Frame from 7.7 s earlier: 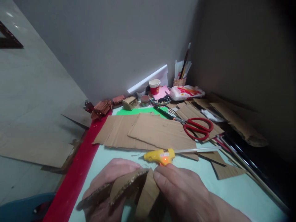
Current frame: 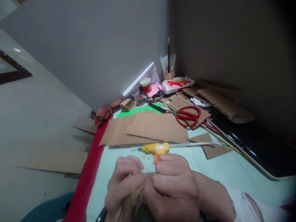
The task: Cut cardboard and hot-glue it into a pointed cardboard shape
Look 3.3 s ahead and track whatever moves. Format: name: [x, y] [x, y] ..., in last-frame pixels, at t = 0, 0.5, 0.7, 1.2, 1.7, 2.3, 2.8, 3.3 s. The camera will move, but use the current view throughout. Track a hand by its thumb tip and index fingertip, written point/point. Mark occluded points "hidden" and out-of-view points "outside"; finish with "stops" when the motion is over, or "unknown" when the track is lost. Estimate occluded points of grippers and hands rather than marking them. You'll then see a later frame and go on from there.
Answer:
curved pointed cardboard piece: [136, 199] [138, 193] [137, 195] [137, 200] [150, 207] [147, 206] [136, 186] [131, 182]
left hand: [146, 182]/[148, 184] [143, 192]/[142, 182] [141, 192]/[142, 184] [143, 191]/[143, 187] [137, 182]/[148, 169] [138, 161]/[143, 153] [129, 152]/[136, 143] [126, 149]/[127, 147]
right hand: [143, 185]/[154, 197] [141, 188]/[139, 185] [135, 190]/[141, 188] [138, 194]/[141, 191] [151, 190]/[142, 185] [141, 158]/[136, 157] [154, 107]/[157, 124] [141, 134]/[153, 150]

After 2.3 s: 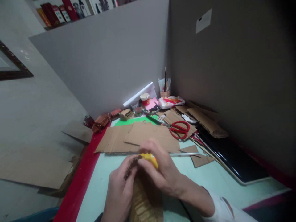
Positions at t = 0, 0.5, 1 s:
curved pointed cardboard piece: [146, 200] [135, 186] [132, 181]
left hand: [137, 163]/[142, 158] [131, 154]/[136, 148] [129, 152]/[128, 151]
right hand: [143, 158]/[139, 157] [156, 118]/[157, 131] [143, 139]/[152, 153]

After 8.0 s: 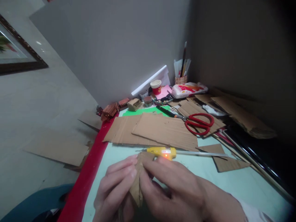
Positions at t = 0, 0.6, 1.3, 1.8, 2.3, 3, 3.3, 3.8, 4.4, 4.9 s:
curved pointed cardboard piece: [139, 182] [141, 176] [140, 173] [137, 181] [143, 202] [148, 190] [146, 188] [145, 190] [146, 191] [149, 191]
right hand: [151, 180]/[143, 184] [154, 174]/[141, 180] [150, 173]/[137, 174] [150, 193]/[132, 159] [152, 158]/[145, 122] [151, 150]/[145, 120] [148, 152]/[144, 120] [146, 154]/[141, 124] [145, 156]/[140, 125] [144, 155]/[139, 127]

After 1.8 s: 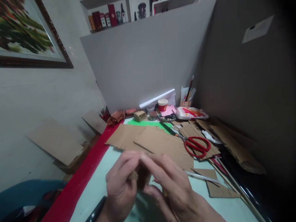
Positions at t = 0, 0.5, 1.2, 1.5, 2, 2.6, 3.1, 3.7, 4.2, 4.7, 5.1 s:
curved pointed cardboard piece: [142, 178] [142, 199] [145, 192] [143, 192] [142, 193] [143, 194] [146, 194] [146, 200] [131, 182] [140, 182] [144, 184]
left hand: [138, 163]/[148, 161] [145, 157]/[146, 165] [149, 160]/[149, 155] [148, 160]/[148, 159] [148, 163]/[147, 167] [148, 168]/[148, 167] [150, 163]/[150, 168] [156, 170]/[151, 174] [133, 161]/[130, 165] [137, 161]/[139, 168] [141, 162]/[144, 165]
right hand: [152, 187]/[143, 158] [153, 164]/[155, 133] [153, 159]/[152, 132] [149, 160]/[150, 131] [147, 162]/[148, 135] [147, 162]/[146, 135] [146, 162]/[145, 136] [176, 132]/[180, 135] [158, 147]/[169, 166] [147, 165]/[144, 158] [148, 164]/[143, 158]

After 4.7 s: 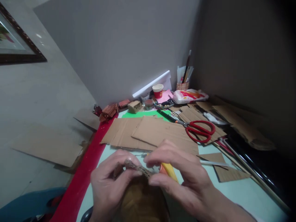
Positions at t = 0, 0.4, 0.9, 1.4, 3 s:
curved pointed cardboard piece: [143, 197] [149, 197] [150, 198] [154, 200] [155, 196]
left hand: [137, 164]/[139, 174] [141, 163]/[145, 169] [143, 164]/[152, 168] [144, 163]/[152, 152] [115, 164]/[129, 158]
right hand: [149, 172]/[144, 166] [151, 169]/[143, 164] [153, 164]/[147, 167] [153, 162]/[147, 165] [148, 173]/[139, 151]

